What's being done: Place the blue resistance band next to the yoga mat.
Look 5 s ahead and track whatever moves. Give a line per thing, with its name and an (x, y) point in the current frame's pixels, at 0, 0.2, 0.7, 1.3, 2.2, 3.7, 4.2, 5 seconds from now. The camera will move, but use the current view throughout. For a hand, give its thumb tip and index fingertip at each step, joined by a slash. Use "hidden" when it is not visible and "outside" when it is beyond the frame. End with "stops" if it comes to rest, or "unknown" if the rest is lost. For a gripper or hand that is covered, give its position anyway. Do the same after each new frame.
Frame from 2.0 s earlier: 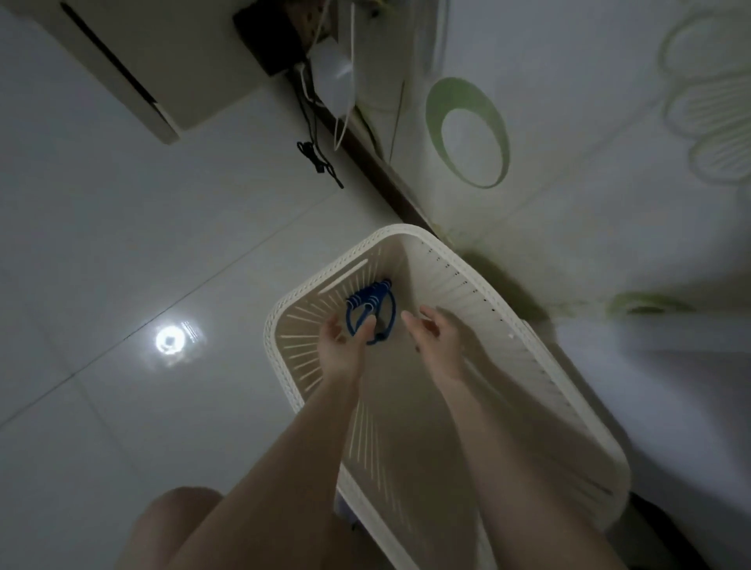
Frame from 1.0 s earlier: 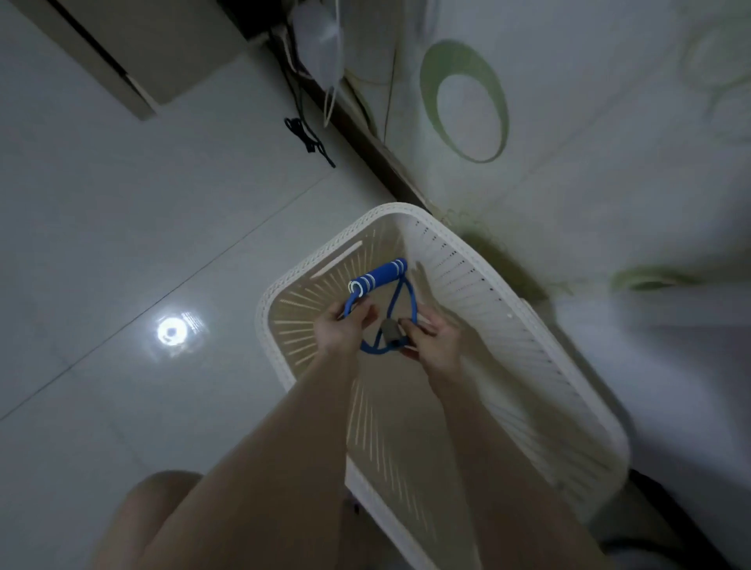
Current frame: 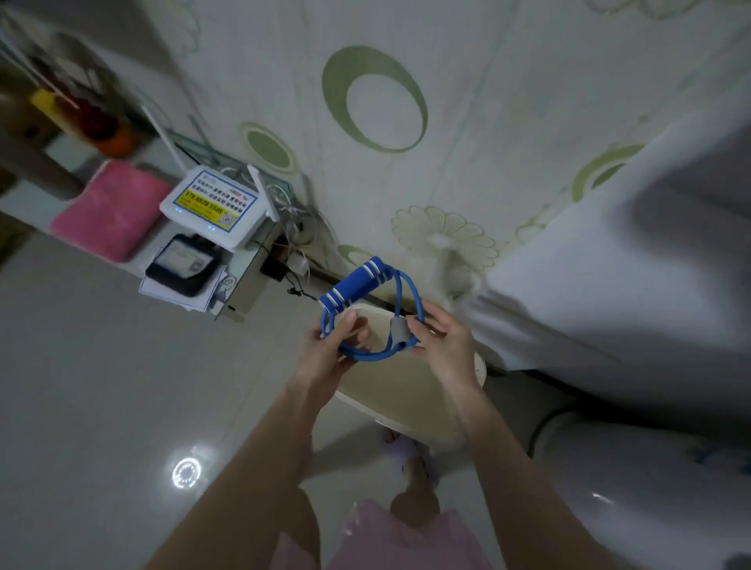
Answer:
blue resistance band: (372, 309) (351, 312) (330, 428) outside outside outside outside outside
left hand: (358, 314)/(361, 315) (322, 292)/(335, 296) (312, 394)/(327, 394) outside outside outside outside outside
right hand: (408, 323)/(417, 301) (388, 338)/(392, 326) (356, 473)/(390, 456) outside outside outside outside outside

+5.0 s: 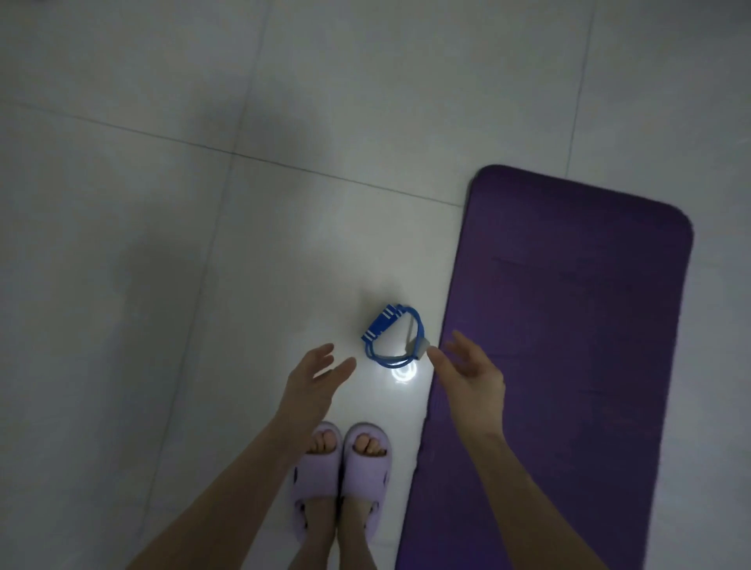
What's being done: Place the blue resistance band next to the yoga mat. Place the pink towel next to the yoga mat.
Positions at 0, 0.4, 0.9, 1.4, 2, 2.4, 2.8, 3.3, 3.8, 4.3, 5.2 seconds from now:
left hand: (353, 364)/(340, 346) (208, 437)/(188, 350) unknown
right hand: (428, 351)/(447, 332) (438, 376)/(472, 299) unknown

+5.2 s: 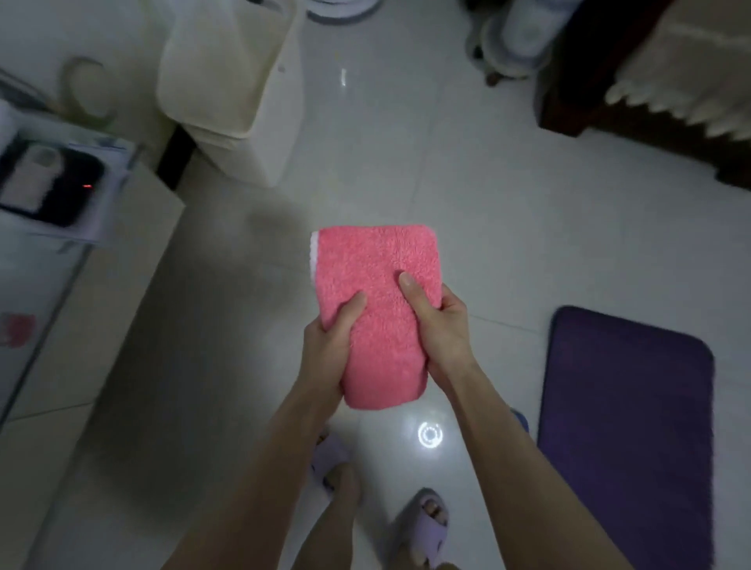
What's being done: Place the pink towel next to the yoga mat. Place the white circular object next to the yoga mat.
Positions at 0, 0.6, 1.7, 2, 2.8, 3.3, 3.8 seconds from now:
folded pink towel: (378, 314) (636, 451) (555, 368) (532, 358) (546, 364) stops
left hand: (371, 299)/(369, 298) (675, 454)/(635, 432) (564, 363)/(553, 360) (539, 353)/(531, 350) (555, 368)/(531, 360) outside/(711, 397) outside
right hand: (396, 276)/(396, 279) (694, 438)/(683, 434) (578, 355)/(573, 357) (551, 347)/(547, 348) (590, 363)/(590, 360) outside outside

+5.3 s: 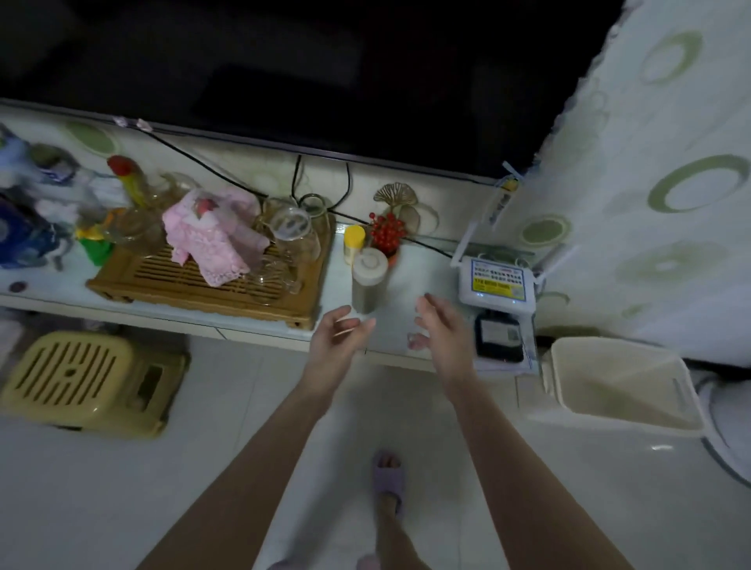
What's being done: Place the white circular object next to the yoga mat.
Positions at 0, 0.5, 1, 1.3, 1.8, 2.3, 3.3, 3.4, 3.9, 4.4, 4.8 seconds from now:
white round-lidded bottle: (368, 279) (368, 279) (367, 272) (369, 268) (375, 262) (430, 283) outside outside outside outside outside
left hand: (370, 319)/(355, 306) (368, 269)/(347, 272) (366, 259)/(344, 259) (370, 261)/(362, 252) (377, 254)/(370, 243) (433, 275)/(436, 257) outside outside outside outside outside
right hand: (417, 299)/(419, 296) (386, 257)/(386, 255) (369, 249)/(369, 246) (369, 249)/(363, 249) (379, 240)/(370, 240) (441, 266)/(431, 266) outside outside outside outside outside

